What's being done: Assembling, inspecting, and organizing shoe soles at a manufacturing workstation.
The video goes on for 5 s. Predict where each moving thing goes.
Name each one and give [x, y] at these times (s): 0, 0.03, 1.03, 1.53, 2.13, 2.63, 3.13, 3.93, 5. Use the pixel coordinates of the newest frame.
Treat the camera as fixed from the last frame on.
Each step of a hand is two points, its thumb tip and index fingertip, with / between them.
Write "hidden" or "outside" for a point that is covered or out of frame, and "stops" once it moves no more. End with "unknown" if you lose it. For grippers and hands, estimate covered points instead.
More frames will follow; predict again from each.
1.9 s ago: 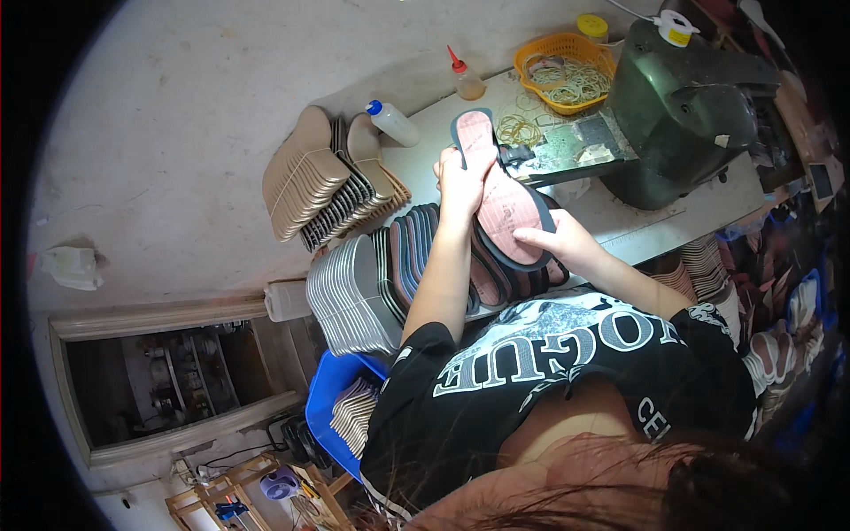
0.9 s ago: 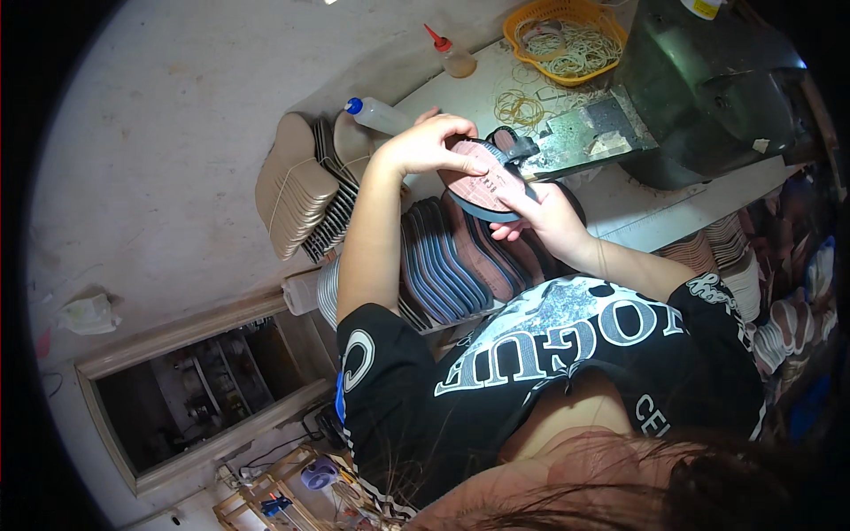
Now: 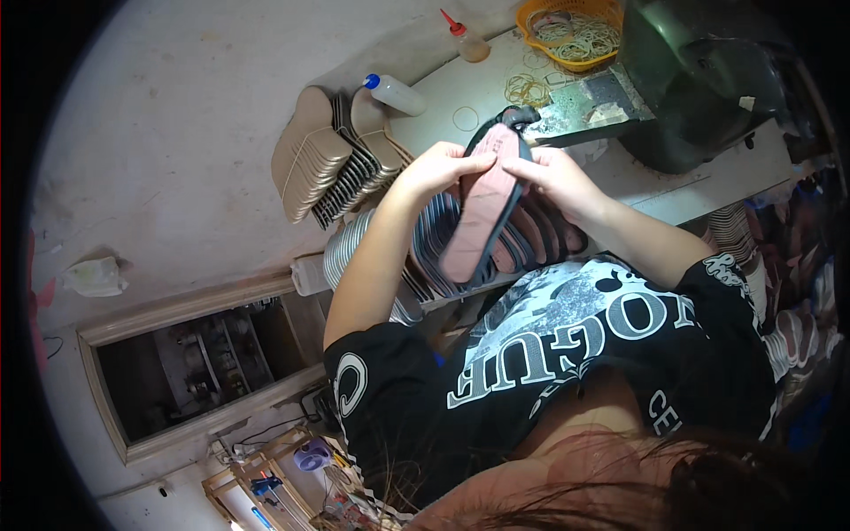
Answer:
pink insole with dark edge trim: [487, 199] [490, 202] [509, 156] [494, 131] [490, 151] [468, 208] [536, 188] [482, 212] [495, 215]
left hand: [489, 160]/[481, 176] [492, 159]/[485, 179] [484, 131]/[467, 153] [480, 109]/[458, 71] [484, 142]/[469, 140] [490, 155]/[486, 169] [505, 142]/[493, 176] [438, 183]/[459, 169] [445, 223]/[442, 235]
right hand: [508, 167]/[505, 181] [510, 168]/[503, 182] [536, 220]/[534, 232] [508, 159]/[499, 171] [511, 139]/[500, 159] [506, 137]/[501, 155] [566, 226]/[557, 228] [520, 249]/[516, 242] [513, 249]/[508, 208]

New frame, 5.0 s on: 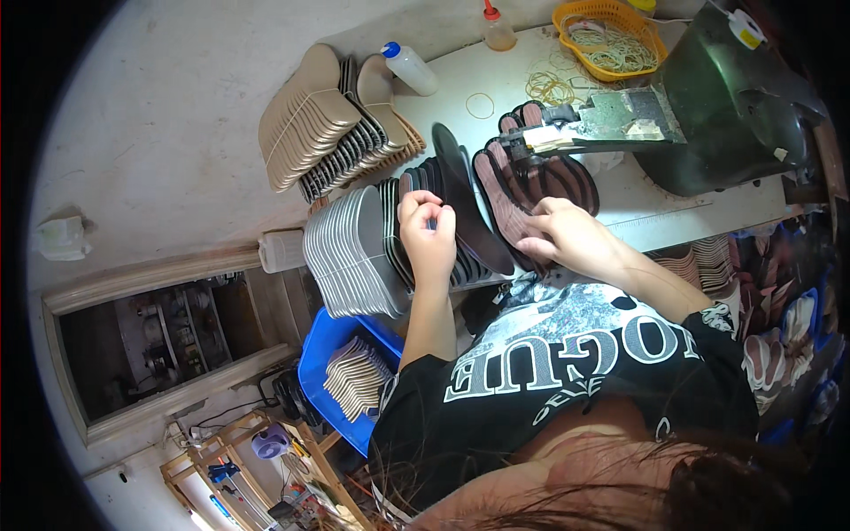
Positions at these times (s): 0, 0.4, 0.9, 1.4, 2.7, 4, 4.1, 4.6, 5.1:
pink insole with dark edge trim: [506, 210] [492, 176] hidden hidden hidden hidden hidden hidden hidden
pink insole with dark edge trim: [465, 206] [471, 189] [532, 183] [523, 160] [521, 132] [545, 187] [541, 182] [538, 156] [526, 131]
left hand: [452, 210]/[447, 223] [500, 245]/[492, 250] [535, 186]/[531, 163] [546, 168]/[519, 142] [524, 141]/[527, 97] [530, 141]/[510, 170] [523, 134]/[503, 160] [511, 107]/[486, 135] [527, 128]/[546, 93]
right hand: [522, 248]/[520, 204] [521, 277]/[494, 191] [548, 217]/[533, 217] [538, 203]/[551, 211] [539, 159]/[522, 171] [544, 161]/[541, 175] [544, 158]/[543, 176] [549, 217]/[538, 222] [536, 153]/[519, 161]

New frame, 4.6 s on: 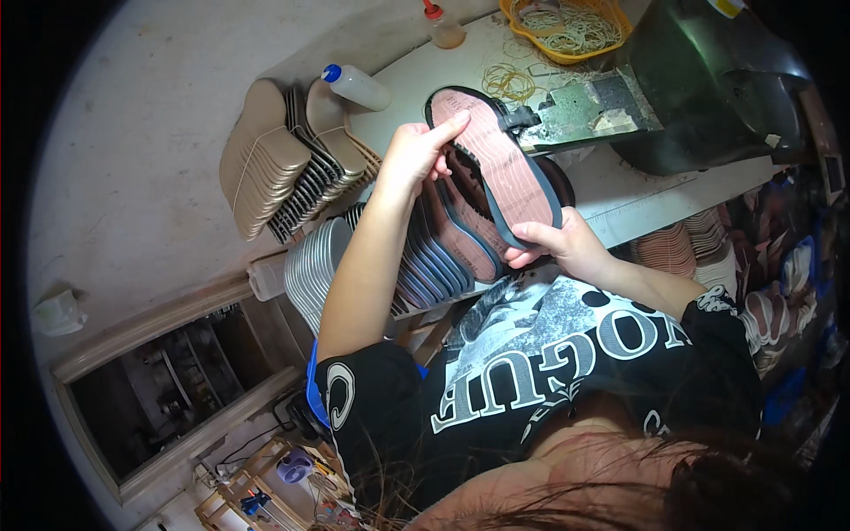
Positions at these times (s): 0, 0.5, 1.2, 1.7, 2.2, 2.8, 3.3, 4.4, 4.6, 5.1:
pink insole with dark edge trim: [502, 166] [485, 135] [466, 129] [458, 156] [483, 231] [516, 175] [470, 253] [520, 307] [513, 274] [509, 160]
left hand: [466, 117]/[445, 150] [486, 137]/[503, 94] [477, 134]/[463, 123] [471, 152]/[451, 149] [485, 159]/[470, 184] [486, 123]/[469, 155] [426, 188]/[476, 194] [480, 240]/[515, 244] [461, 220]/[484, 212] [458, 80]/[456, 85]
right hand: [521, 231]/[511, 235] [499, 168]/[482, 176] [500, 166]/[476, 166] [510, 154]/[488, 171] [508, 157]/[501, 173] [544, 188]/[535, 197] [509, 269]/[500, 259] [547, 262]/[549, 258] [569, 249]/[548, 232] [541, 178]/[517, 181]

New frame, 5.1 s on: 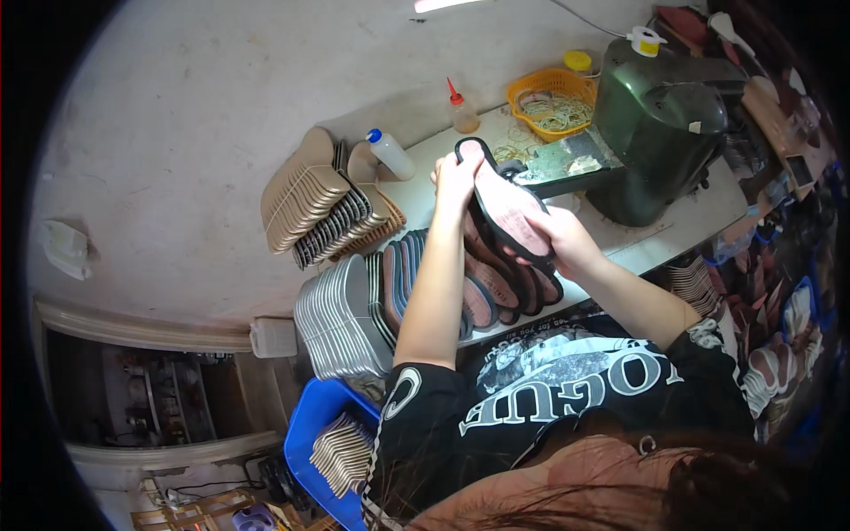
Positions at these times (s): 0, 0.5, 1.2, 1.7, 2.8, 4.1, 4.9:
pink insole with dark edge trim: [505, 203] [481, 264] [476, 269] [457, 256] hidden hidden hidden
pink insole with dark edge trim: hidden [460, 274] [467, 258] [449, 274] [535, 248] [498, 205] [485, 198]
left hand: [469, 151]/[467, 157] [455, 275]/[436, 265] [497, 292]/[473, 280] [458, 290]/[447, 276] [530, 241]/[539, 225] [489, 163]/[464, 174] [487, 189]/[493, 168]
right hand: [530, 211]/[511, 220] [505, 281]/[504, 275] [520, 272]/[521, 275] [514, 286]/[504, 253] [543, 253]/[524, 236] [522, 225]/[515, 232] [494, 212]/[483, 220]

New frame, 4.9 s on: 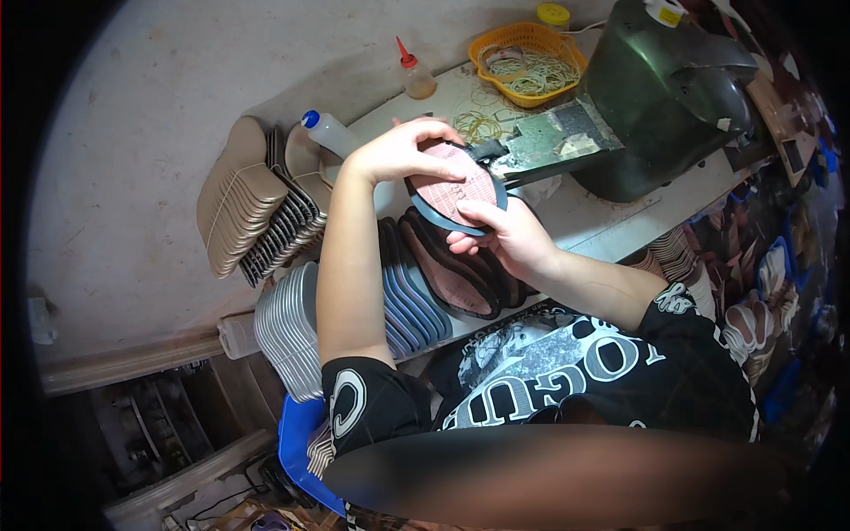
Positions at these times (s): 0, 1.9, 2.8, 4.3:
pink insole with dark edge trim: [454, 186] [479, 213] [458, 173] [507, 219]
left hand: [456, 174]/[459, 146] [452, 176]/[433, 200] [452, 153]/[447, 117] [462, 171]/[442, 211]
right hand: [468, 206]/[453, 213] [487, 214]/[479, 226] [469, 196]/[458, 218] [546, 240]/[537, 249]

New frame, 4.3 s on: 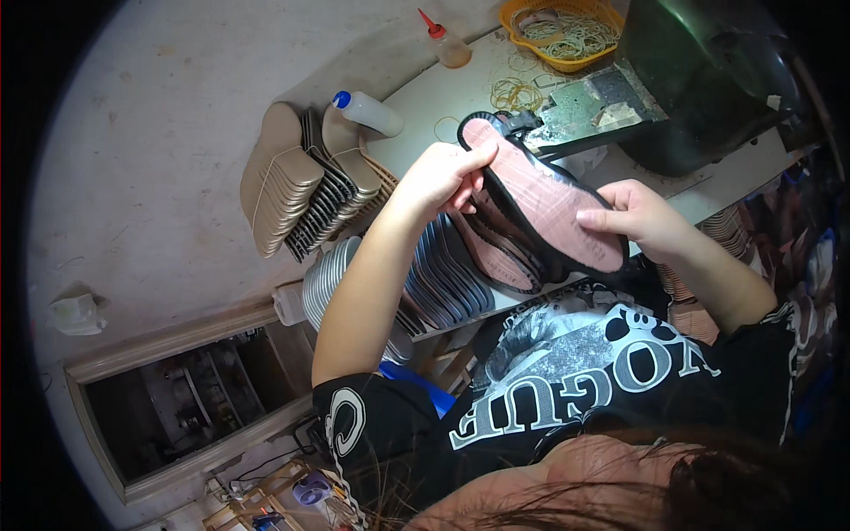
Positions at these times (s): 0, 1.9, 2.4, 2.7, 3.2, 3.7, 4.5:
pink insole with dark edge trim: [542, 196] hidden hidden hidden hidden [496, 246] [496, 246]
pink insole with dark edge trim: hidden [499, 244] [532, 245] [513, 222] [478, 182] [506, 159] [478, 158]
left hand: [495, 144]/[476, 186] [493, 286]/[470, 277] [511, 242]/[526, 228] [512, 238]/[512, 226] [456, 131]/[439, 129] [495, 107]/[470, 123] [479, 147]/[463, 136]
right hand: [580, 223]/[574, 231] [495, 277]/[487, 274] [546, 277]/[523, 269] [537, 268]/[547, 271] [522, 224]/[511, 228] [538, 224]/[526, 235] [513, 163]/[496, 184]

